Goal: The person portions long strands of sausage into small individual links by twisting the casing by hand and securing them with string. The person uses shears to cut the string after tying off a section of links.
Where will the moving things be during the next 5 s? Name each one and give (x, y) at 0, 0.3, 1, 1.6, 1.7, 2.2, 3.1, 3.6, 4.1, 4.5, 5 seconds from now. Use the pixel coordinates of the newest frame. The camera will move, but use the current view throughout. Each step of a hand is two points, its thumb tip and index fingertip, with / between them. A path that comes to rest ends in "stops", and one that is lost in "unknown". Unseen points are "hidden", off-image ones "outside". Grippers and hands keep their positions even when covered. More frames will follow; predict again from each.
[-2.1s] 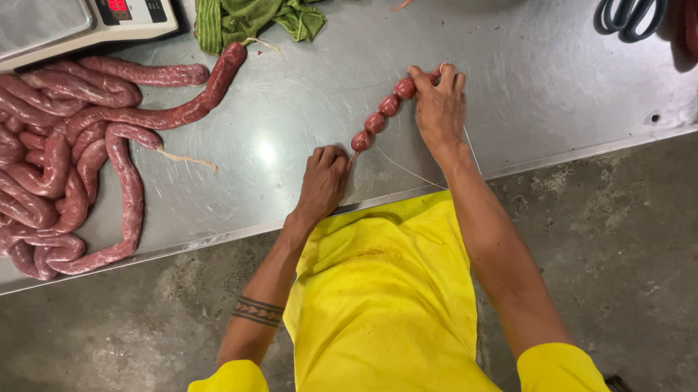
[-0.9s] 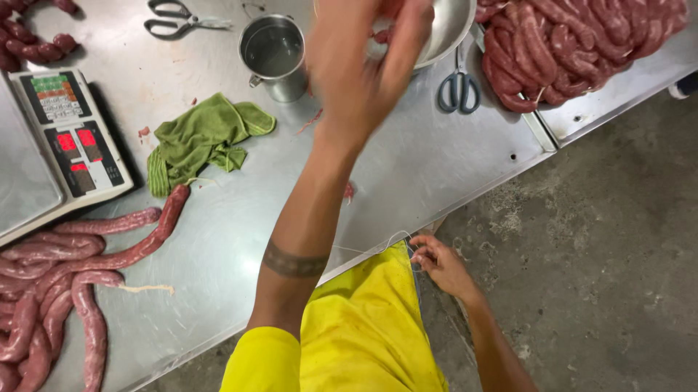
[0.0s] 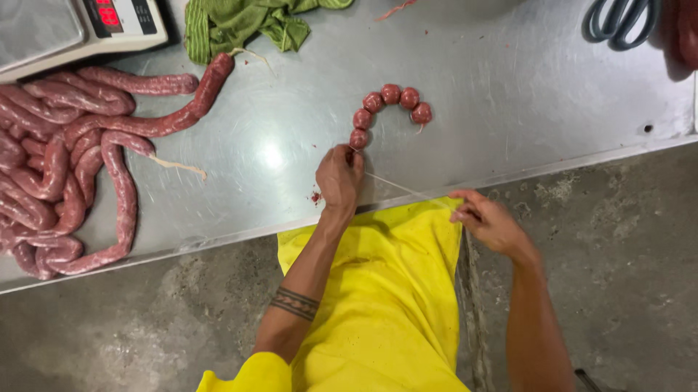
chain of small tied sausage links: (382, 98) (388, 104) (391, 138) (391, 138) (391, 138) (391, 138) (391, 138) (432, 103) (475, 105) stops
blue-gray handled shears: (622, 20) (622, 20) (622, 20) (622, 20) (622, 20) (622, 20) (622, 20) (622, 20) (658, 21) (631, 73) (466, 203)
small scrap of red meat: (315, 197) (315, 197) (315, 197) (458, 62) outside hidden hidden hidden hidden hidden hidden
left hand: (358, 152)/(351, 148) (333, 143)/(340, 151) (308, 193)/(305, 170) (432, 106)/(431, 80) (580, 32)/outside unknown
right hand: (458, 215)/(451, 196) (515, 236)/(496, 225) (561, 232)/(559, 226) (501, 132)/(505, 138) (496, 139)/(499, 143) (518, 141)/(520, 146) (525, 140)/(528, 144) (445, 105)/(446, 80) (637, 37)/(661, 43) (610, 110)/(638, 112) (497, 226)/(446, 219)

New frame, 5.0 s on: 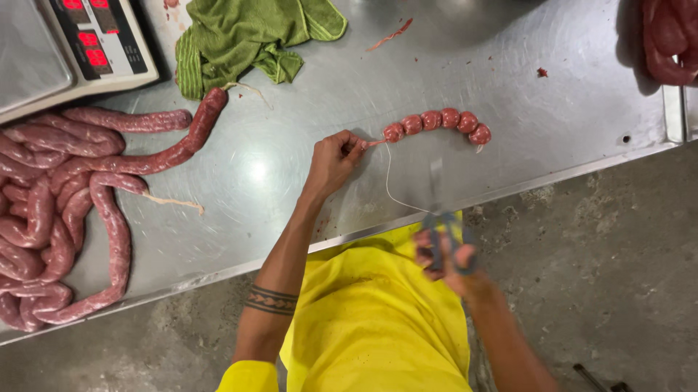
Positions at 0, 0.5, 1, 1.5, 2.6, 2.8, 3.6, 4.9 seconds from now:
chain of small tied sausage links: (441, 119) (437, 128) (437, 128) (437, 128) (444, 117) (445, 118) (459, 117) (459, 117)
white string: (393, 196) (393, 196) (393, 196) (401, 215) (458, 222) (451, 228) (408, 191) (445, 178)
blue-gray handled shears: (442, 231) (406, 206) (597, 93) (602, 101) stops
left hand: (364, 144)/(360, 149) (371, 111)/(369, 117) (292, 61)/(275, 21) (385, 193)/(400, 186) (394, 170)/(415, 158) (388, 163)/(409, 150) (380, 171)/(371, 156) (386, 168)/(401, 149)
right hand: (476, 242)/(429, 236) (428, 225)/(402, 223) (579, 118)/(615, 109) (403, 235)/(404, 226) (518, 295)/(508, 293) (508, 318)/(499, 315) (441, 216)/(431, 213) (501, 225)/(504, 216)

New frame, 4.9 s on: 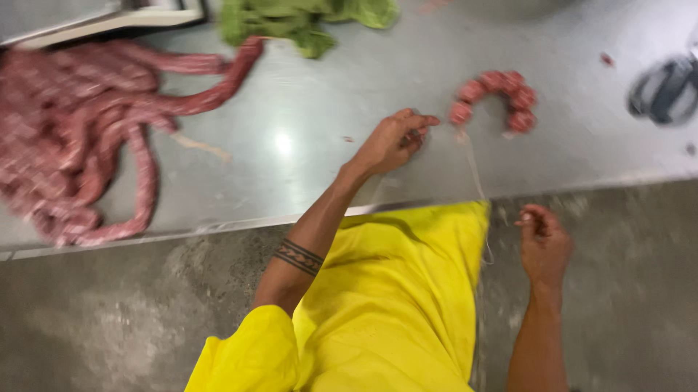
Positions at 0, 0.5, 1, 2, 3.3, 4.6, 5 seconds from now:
chain of small tied sausage links: (502, 83) (498, 92) (575, 82) stops
long pink sausage strand: hidden hidden hidden (18, 121) (321, 122) (364, 125) (350, 101)
pale sausage strand with casing tail: (145, 180) (145, 180) (145, 197) (129, 179) stops
left hand: (411, 142)/(430, 124) (128, 162)/(101, 160) (170, 160)/(172, 164) (9, 140)/outside (256, 187)/(264, 162) (243, 197)/(227, 171) (118, 175)/(80, 156)
right hand: (523, 221)/(529, 212) (498, 118)/(520, 88) (502, 130)/(505, 102) (525, 130)/(498, 110) (368, 134)/(373, 120) (524, 42)/outside (505, 35)/(525, 19)

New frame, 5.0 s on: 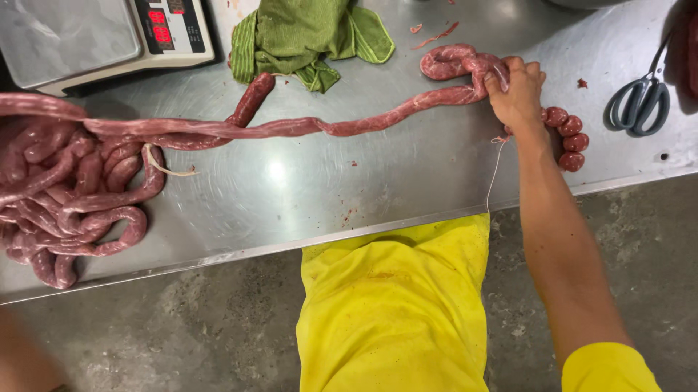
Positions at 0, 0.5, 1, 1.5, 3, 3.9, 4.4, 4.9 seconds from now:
long pink sausage strand: (349, 127) (389, 132) (360, 109) (364, 129) (359, 130) (333, 140) (341, 119) (333, 128)
left hand: (101, 193)/(61, 172) (291, 184)/(279, 186) (172, 168)/(153, 158) (282, 222)/(299, 187) (282, 194)/(275, 184) (333, 151)/(326, 137) (310, 138)/(304, 129) (340, 141)/(340, 128)
right hand: (486, 77)/(501, 65) (550, 81)/(560, 70) (482, 99)/(488, 81) (501, 89)/(502, 76) (286, 174)/(276, 145) (335, 127)/(336, 97) (462, 112)/(454, 91) (335, 120)/(336, 92)

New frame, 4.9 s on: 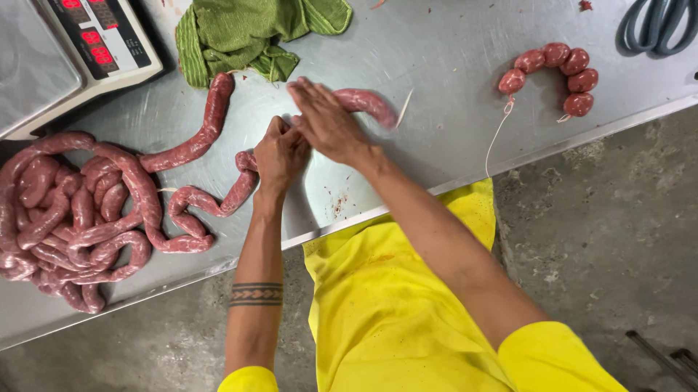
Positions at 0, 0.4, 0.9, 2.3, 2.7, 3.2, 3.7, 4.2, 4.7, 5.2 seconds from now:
chain of small tied sausage links: (568, 57) (568, 57) (568, 57) (568, 57) (568, 57) (568, 57) (568, 57) (568, 57) (568, 57) (452, 144)
white string: (493, 142) (493, 142) (493, 142) (419, 158) (429, 152) (482, 181) (436, 178) (423, 189) (448, 192) (445, 199)
long pink sausage strand: (300, 120) (325, 118) (284, 89) (290, 77) (289, 84) (285, 107) (292, 113) (290, 107) (288, 117) (291, 111)
left hand: (307, 134)/(304, 120) (316, 139)/(309, 119) (395, 87)/(395, 55) (397, 122)/(381, 126) (390, 126)/(391, 142) (414, 152)/(406, 156) (407, 175)/(398, 158) (418, 161)/(412, 154) (403, 173)/(399, 177) (392, 172)/(390, 169)
right hand: (291, 117)/(287, 84) (383, 99)/(385, 73) (401, 128)/(397, 129) (451, 189)/(445, 187) (476, 167)/(470, 156) (555, 225)/(546, 215) (504, 280)/(491, 273) (423, 209)/(415, 196) (496, 234)/(482, 227) (494, 223)/(485, 218)

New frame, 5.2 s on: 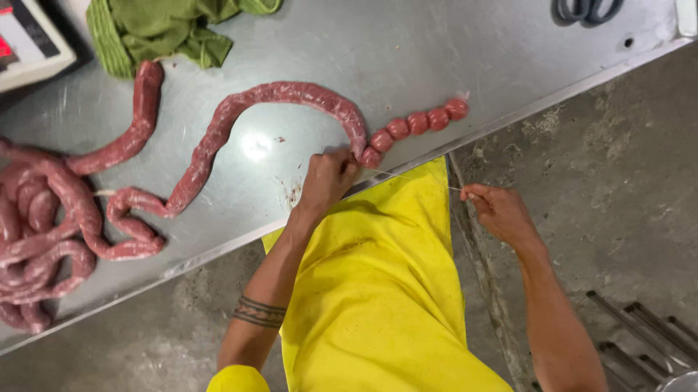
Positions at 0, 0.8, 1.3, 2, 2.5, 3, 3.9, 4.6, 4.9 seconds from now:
chain of small tied sausage links: (408, 125) (411, 121) (409, 132) (421, 140) (426, 151) outside stops
white string: (414, 180) (425, 210) (403, 191) (401, 192) (421, 197) (424, 161) (431, 91) stops
long pink sausage strand: (237, 102) (238, 100) (235, 105) (234, 97) (243, 107) (241, 104) (260, 115) (282, 119) (281, 114)
left hand: (355, 158)/(354, 154) (373, 171)/(368, 169) (359, 163)/(360, 158) (372, 170)/(363, 160) (373, 169)/(368, 169) (234, 157)/(214, 161) (259, 178)/(231, 159) (241, 189)/(229, 175) (275, 162)/(238, 138)
right hand: (468, 200)/(459, 195) (413, 228)/(408, 202) (459, 214)/(448, 207) (401, 197)/(392, 176) (458, 219)/(449, 214) (477, 139)/(491, 148) (303, 110)/(292, 88) outside outside

